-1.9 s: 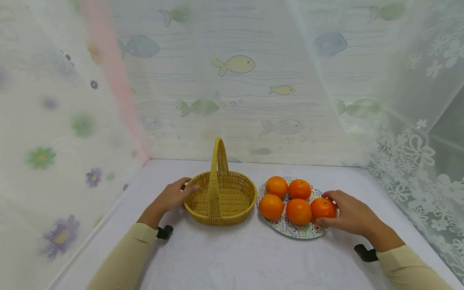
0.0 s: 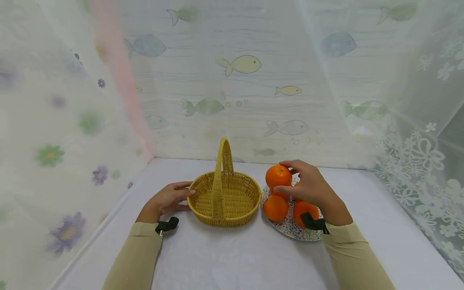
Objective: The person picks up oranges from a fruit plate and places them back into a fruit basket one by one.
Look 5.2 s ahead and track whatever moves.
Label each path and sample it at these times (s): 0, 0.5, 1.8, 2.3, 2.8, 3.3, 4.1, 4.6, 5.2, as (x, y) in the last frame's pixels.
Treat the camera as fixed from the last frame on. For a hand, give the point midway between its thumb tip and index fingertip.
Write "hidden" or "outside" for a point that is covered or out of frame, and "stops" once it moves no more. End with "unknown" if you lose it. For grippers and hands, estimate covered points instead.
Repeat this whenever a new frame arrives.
orange: (278, 177) (261, 181) (240, 200) (238, 203) stops
right hand: (274, 176) (258, 180) (237, 199) (237, 201) (237, 202) (241, 200) (266, 184) (278, 181) (289, 182)

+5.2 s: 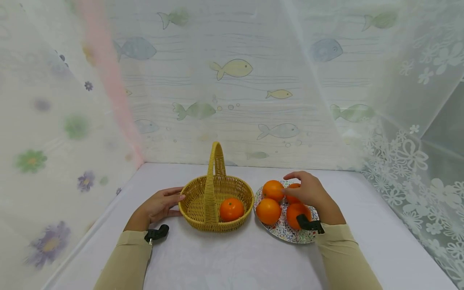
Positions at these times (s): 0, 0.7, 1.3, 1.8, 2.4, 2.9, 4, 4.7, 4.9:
orange: (294, 193) (295, 193) (295, 193) (297, 192) (291, 183) (282, 179) (258, 177) (244, 181) (243, 182)
right hand: (281, 184) (287, 190) (288, 191) (290, 190) (285, 181) (275, 178) (254, 173) (239, 178) (237, 179)

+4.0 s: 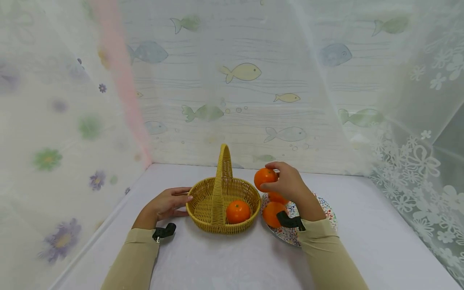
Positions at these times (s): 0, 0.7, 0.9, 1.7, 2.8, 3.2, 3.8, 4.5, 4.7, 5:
orange: (265, 180) (252, 183) (250, 184) (244, 188) (240, 194) stops
right hand: (261, 176) (246, 180) (244, 181) (238, 185) (234, 191) (234, 191) (238, 191) (252, 188) (257, 188) (263, 186)

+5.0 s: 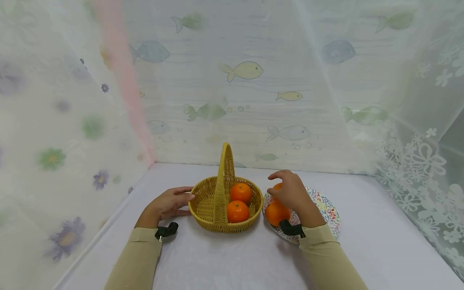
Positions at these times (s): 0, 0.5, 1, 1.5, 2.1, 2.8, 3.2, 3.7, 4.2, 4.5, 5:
orange: (281, 192) (281, 192) (281, 192) (281, 192) (281, 193) (282, 192) (281, 189) (282, 184) (283, 181) (283, 180) (278, 177)
right hand: (265, 185) (272, 184) (275, 186) (275, 187) (277, 190) (277, 188) (277, 186) (278, 182) (274, 177) (274, 175) (271, 175)

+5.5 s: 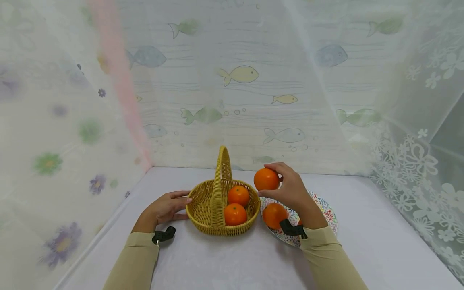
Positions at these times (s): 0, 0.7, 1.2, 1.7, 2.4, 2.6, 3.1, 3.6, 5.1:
orange: (266, 180) (259, 184) (252, 188) (250, 192) (249, 197) (248, 198) (246, 203) (245, 205) (240, 204)
right hand: (258, 178) (252, 182) (248, 188) (246, 191) (245, 195) (244, 197) (242, 202) stops

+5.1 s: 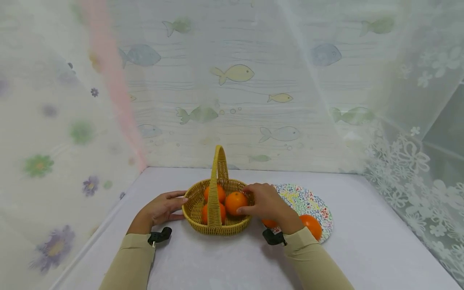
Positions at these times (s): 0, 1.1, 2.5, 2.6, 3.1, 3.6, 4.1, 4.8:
orange: (271, 219) (271, 219) (271, 214) (271, 214) (271, 213) (271, 211) (271, 208) (269, 201)
right hand: (238, 200) (261, 195) (264, 212) (264, 213) (264, 211) (265, 209) (265, 207) (262, 200)

